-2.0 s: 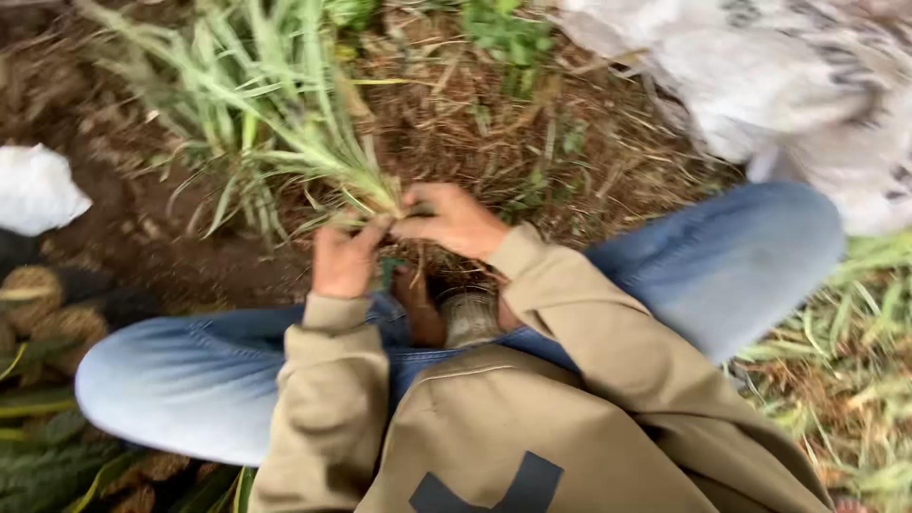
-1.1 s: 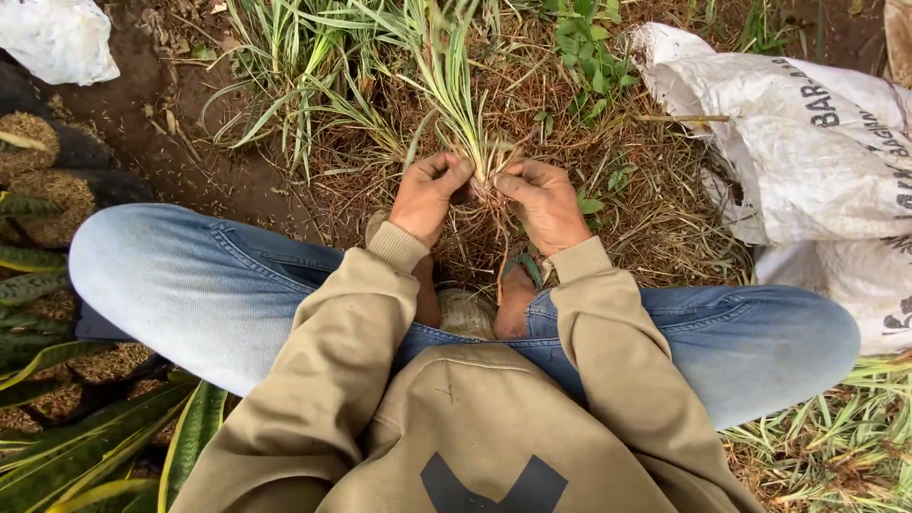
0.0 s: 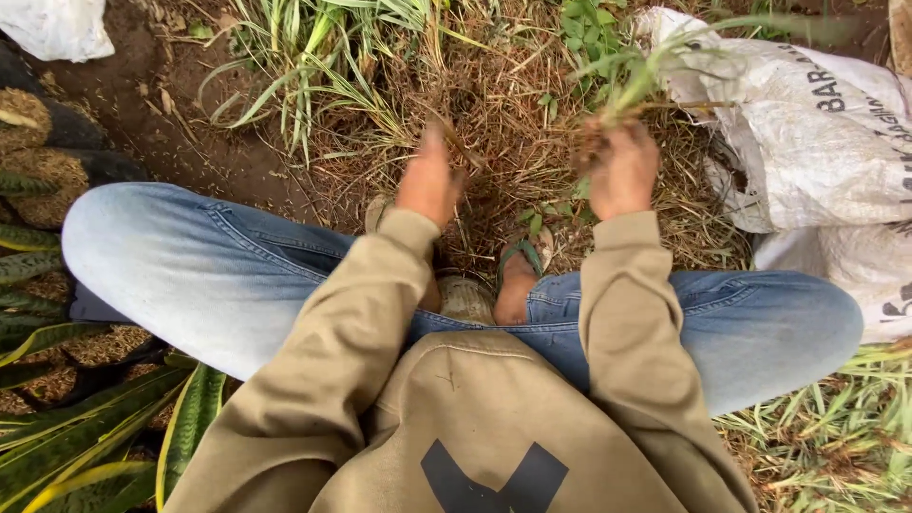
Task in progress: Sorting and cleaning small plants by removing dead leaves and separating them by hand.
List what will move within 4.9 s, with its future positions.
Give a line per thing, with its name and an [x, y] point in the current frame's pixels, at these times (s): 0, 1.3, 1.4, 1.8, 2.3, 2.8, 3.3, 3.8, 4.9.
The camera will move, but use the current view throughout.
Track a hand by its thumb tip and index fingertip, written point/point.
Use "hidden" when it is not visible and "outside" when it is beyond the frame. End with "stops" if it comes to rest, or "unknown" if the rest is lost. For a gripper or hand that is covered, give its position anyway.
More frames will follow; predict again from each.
variegated grass-like plant with roots: [638, 83] [517, 96] [514, 104] [520, 103] [511, 109] [405, 69] [482, 98] [423, 100] [488, 108]
left hand: [461, 175]/[449, 135] [479, 177]/[478, 166] [482, 178]/[477, 166] [474, 175]/[477, 168] [488, 167]/[483, 184] [430, 104]/[366, 67] [489, 156]/[483, 159] [477, 155]/[484, 152] [496, 173]/[491, 174]
right hand: [602, 115]/[609, 115] [515, 163]/[533, 114] [514, 171]/[515, 139] [502, 176]/[499, 172] [494, 201]/[494, 207] [488, 209]/[489, 214] [496, 179]/[492, 184] [517, 166]/[513, 166] [505, 184]/[499, 185]

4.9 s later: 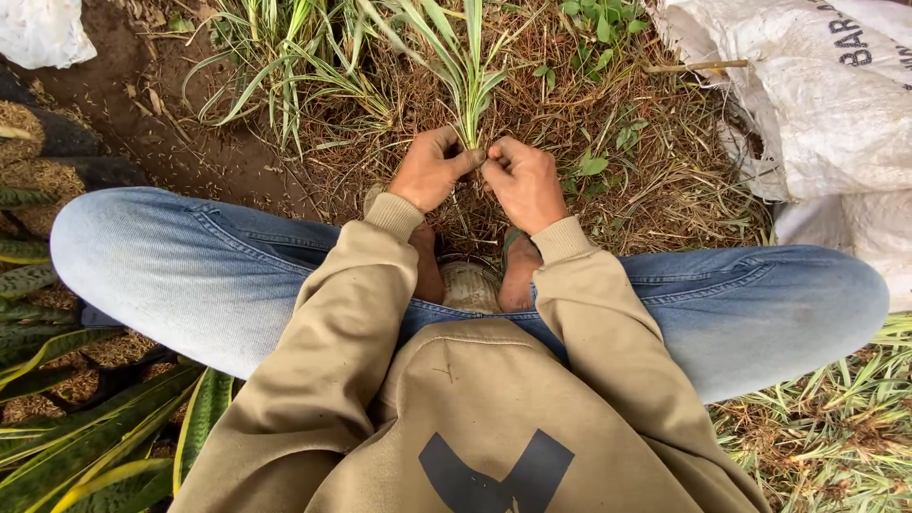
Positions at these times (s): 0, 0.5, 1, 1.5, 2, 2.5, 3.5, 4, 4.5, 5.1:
variegated grass-like plant with roots: [467, 86] [385, 63] [416, 129] [448, 125] hidden hidden hidden hidden hidden hidden
variegated leafy plant with roots: hidden hidden [396, 6] [396, 6] [396, 6] [449, 30] [482, 76] [488, 80] [352, 25] [473, 68]
left hand: [481, 153]/[477, 155] [440, 120]/[436, 107] [416, 116]/[406, 118] [431, 108]/[420, 121] [432, 100]/[406, 65] [509, 150]/[502, 157] [467, 141]/[461, 134] [470, 143]/[469, 148] [393, 95]/[386, 87] [477, 148]/[476, 137]
right hand: [492, 164]/[486, 166] [568, 116]/[563, 115] [535, 155]/[535, 133] [508, 192]/[510, 188] [615, 105]/[609, 98] [522, 102]/[507, 111] [476, 152]/[469, 142] [450, 161]/[477, 173] [515, 141]/[515, 153] [476, 158]/[486, 142]

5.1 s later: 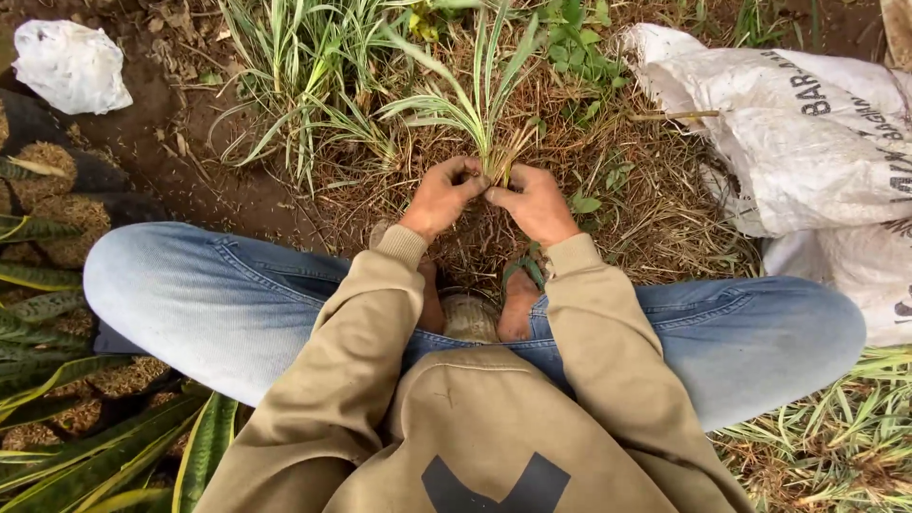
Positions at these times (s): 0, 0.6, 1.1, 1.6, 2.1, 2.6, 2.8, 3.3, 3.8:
variegated leafy plant with roots: [482, 114] [484, 119] [394, 126] [366, 94] [406, 124] [444, 102] [401, 91] [434, 116] [470, 105]
left hand: [484, 183]/[484, 174] [499, 176]/[496, 171] [432, 148]/[437, 153] [436, 138]/[420, 130] [481, 166]/[485, 150] [461, 150]/[461, 162] [448, 139]/[448, 147] [490, 173]/[486, 167] [476, 158]/[480, 172]
right hand: [483, 193]/[493, 178] [489, 171]/[498, 197] [466, 196]/[457, 210] [540, 169]/[585, 123] [493, 176]/[505, 168] [478, 217]/[468, 211] [505, 207]/[503, 197] [508, 173]/[499, 187] [494, 202]/[488, 204]

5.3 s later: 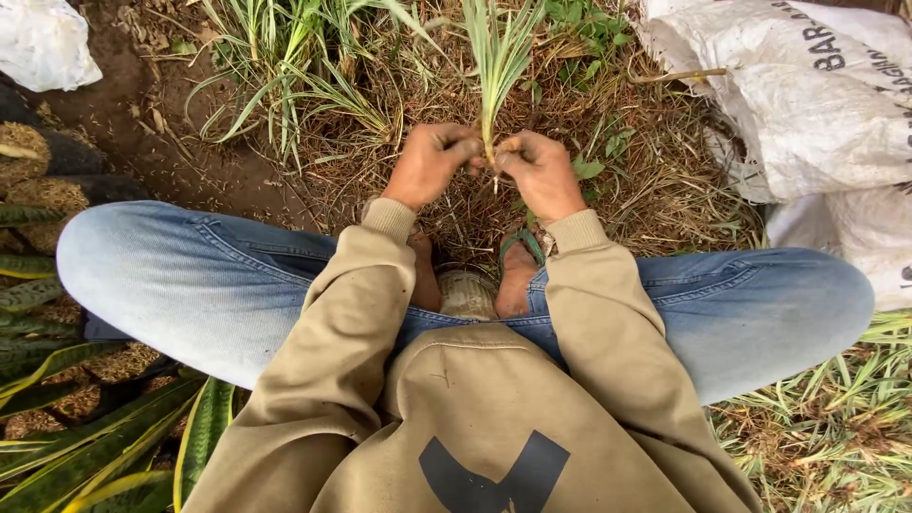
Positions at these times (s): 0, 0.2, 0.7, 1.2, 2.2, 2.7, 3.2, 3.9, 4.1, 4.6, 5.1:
variegated leafy plant with roots: [494, 74] [536, 68] [452, 85] [494, 96] [323, 83] [429, 111] [384, 92] hidden hidden hidden hidden
small thin-leaved variegated plant: [353, 103] [353, 103] [353, 103] [353, 103] [353, 103] [353, 103] [353, 103] [353, 103] [337, 102] [318, 58] [591, 66]
left hand: [471, 144]/[480, 143] [408, 103]/[422, 101] [483, 148]/[488, 158] [490, 169]/[495, 179] [377, 102]/[373, 101] [449, 142]/[448, 142] [386, 89]/[392, 80] [370, 157]/[360, 157] [393, 148]/[375, 152] [356, 115]/[344, 119] [457, 120]/[442, 101]
right hand: [503, 158]/[495, 152] [543, 137]/[536, 136] [517, 155]/[511, 156] [490, 153]/[479, 151] [520, 139]/[536, 151] [479, 186]/[475, 177] [501, 174]/[511, 161] [486, 191]/[487, 200] [488, 196]/[487, 195] [494, 177]/[489, 165] [512, 150]/[517, 137]

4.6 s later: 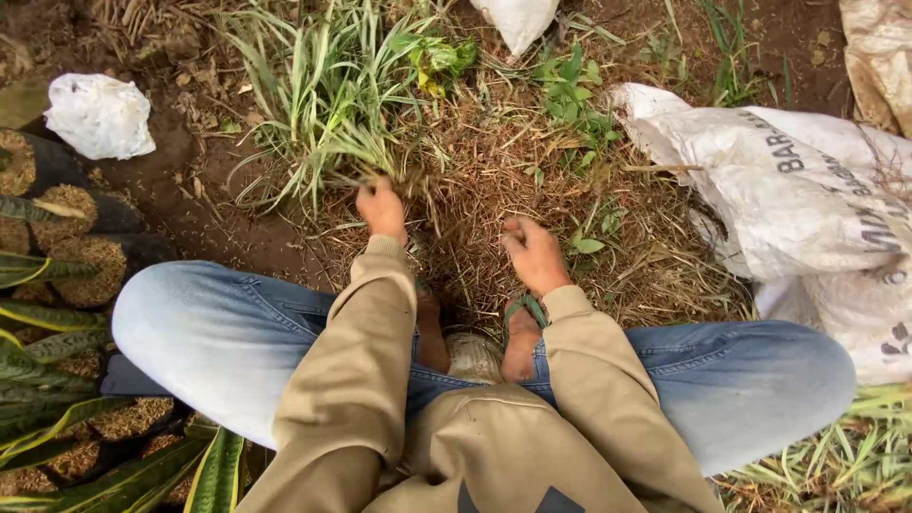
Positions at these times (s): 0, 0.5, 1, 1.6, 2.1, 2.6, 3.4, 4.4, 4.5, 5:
small thin-leaved variegated plant: [365, 145] [597, 172] [555, 182] [565, 180] [549, 175] [532, 168] [533, 171] [487, 177] [492, 188] [496, 158]
left hand: [382, 176]/[371, 178] [477, 188]/[464, 169] [503, 218]/[490, 218] [513, 219]/[494, 224] [500, 199]/[489, 207] [500, 202]/[490, 211] [492, 212]/[494, 192] [509, 217]/[510, 222] [509, 226]/[503, 229] [485, 197]/[487, 204]
right hand: [509, 240]/[505, 228] [527, 216]/[532, 204] [514, 232]/[517, 219] [522, 222]/[519, 218] [518, 220]/[517, 209] [518, 216]/[508, 207] [522, 224]/[530, 201] [577, 196]/[572, 196] [649, 178]/[651, 174] [501, 226]/[501, 205]

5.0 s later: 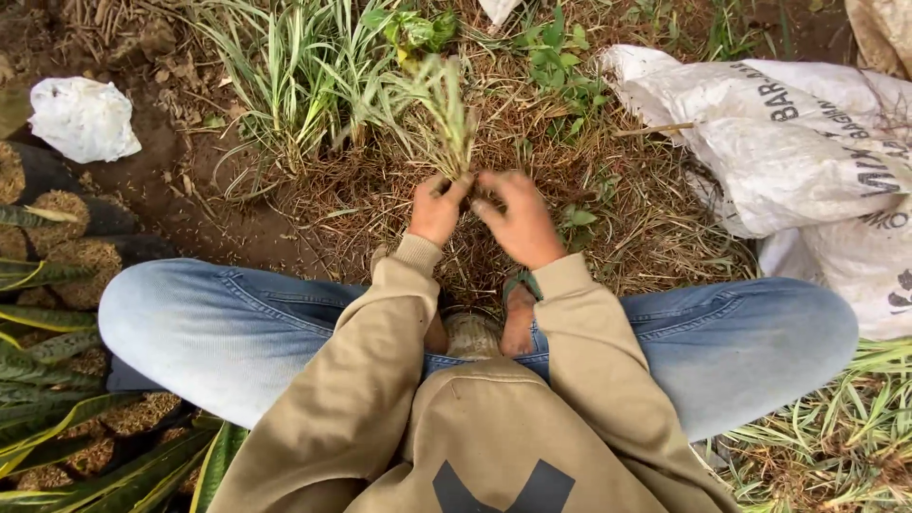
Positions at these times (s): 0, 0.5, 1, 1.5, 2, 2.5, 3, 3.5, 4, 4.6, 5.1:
small thin-leaved variegated plant: [447, 125] [456, 132] [509, 130] [445, 130] [479, 125] [478, 139] [425, 143] [445, 138] [444, 146] [463, 130] [510, 126]
left hand: [465, 175]/[469, 183] [467, 180]/[467, 170] [478, 183]/[477, 169] [471, 181]/[468, 182] [488, 193]/[480, 200] [495, 193]/[486, 203] [461, 170]/[456, 165] [471, 183]/[466, 179] [472, 182]/[467, 183] [476, 189]/[474, 193] [483, 189]/[487, 197]
right hand: [482, 203]/[481, 181] [539, 178]/[530, 174] [514, 182]/[510, 177] [505, 189]/[504, 185] [500, 190]/[510, 161] [503, 188]/[498, 177] [509, 193]/[497, 202] [472, 204]/[492, 178] [497, 186]/[485, 194] [488, 210]/[482, 199] [500, 192]/[492, 191]

